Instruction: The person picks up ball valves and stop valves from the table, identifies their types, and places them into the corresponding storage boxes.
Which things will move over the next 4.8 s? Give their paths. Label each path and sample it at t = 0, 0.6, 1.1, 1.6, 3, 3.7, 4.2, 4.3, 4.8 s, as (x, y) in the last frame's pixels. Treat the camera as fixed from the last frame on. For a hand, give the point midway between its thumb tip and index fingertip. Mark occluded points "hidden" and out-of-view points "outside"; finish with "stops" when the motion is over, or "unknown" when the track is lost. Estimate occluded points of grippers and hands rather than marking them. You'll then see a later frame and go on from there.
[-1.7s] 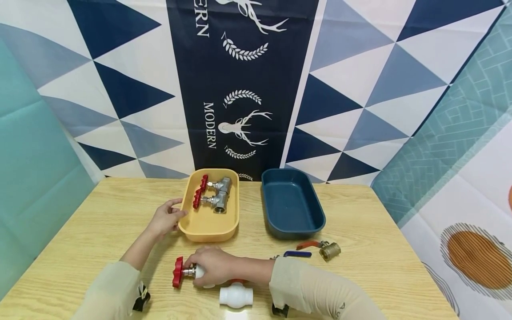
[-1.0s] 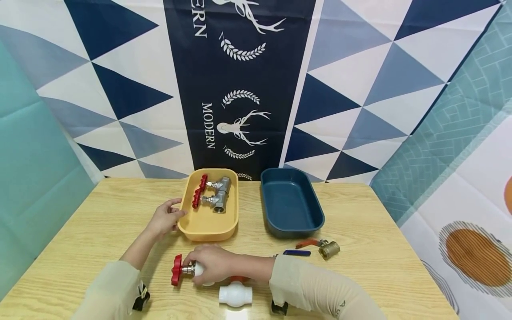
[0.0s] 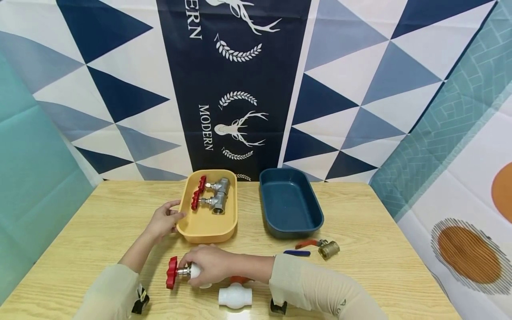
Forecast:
white stop valve with red handwheel: (188, 271) (187, 271) (188, 271) (189, 266) (197, 252) (200, 246) (203, 240) (204, 239) (204, 236)
right hand: (193, 277) (192, 277) (193, 277) (194, 272) (201, 257) (204, 252) (208, 245) (209, 244) (210, 241)

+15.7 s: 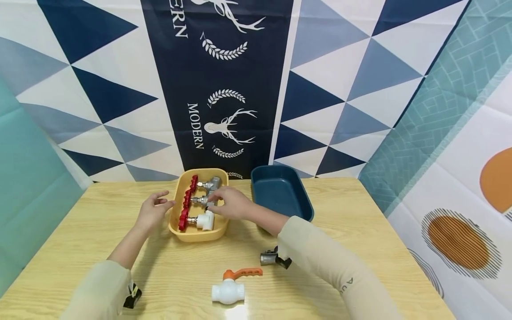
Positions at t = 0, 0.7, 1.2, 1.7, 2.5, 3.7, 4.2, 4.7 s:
left hand: (179, 197) (185, 182) (202, 178) (220, 178) (242, 181) (259, 189) (261, 192) (262, 194)
right hand: (216, 205) (235, 200) (254, 199) (272, 202) (295, 208) (319, 227) (317, 235) (315, 241)

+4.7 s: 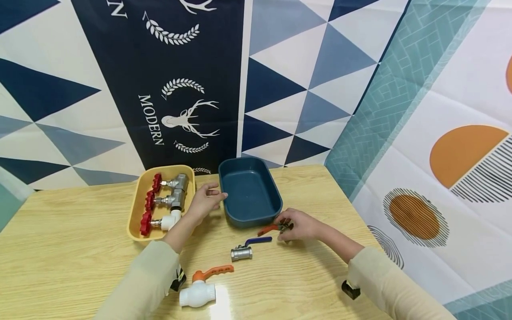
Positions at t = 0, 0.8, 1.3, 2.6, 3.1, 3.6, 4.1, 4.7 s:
brass ball valve with orange-red lever: (282, 228) (282, 226) (283, 225) (285, 220) (292, 215) (289, 210) (277, 200) (269, 193)
right hand: (285, 233) (284, 235) (288, 235) (292, 236) (296, 229) (295, 223) (288, 213) (281, 208)

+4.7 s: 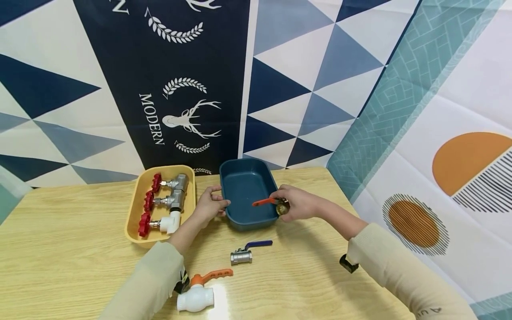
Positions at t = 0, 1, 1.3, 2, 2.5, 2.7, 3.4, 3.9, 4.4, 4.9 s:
brass ball valve with orange-red lever: (278, 204) (267, 198) (265, 195) (260, 189) (258, 185) (256, 184) (254, 182) (251, 180) (249, 179) (247, 177)
right hand: (283, 211) (273, 202) (272, 198) (266, 192) (264, 189) (263, 188) (260, 185) (259, 182) (256, 181) (253, 179)

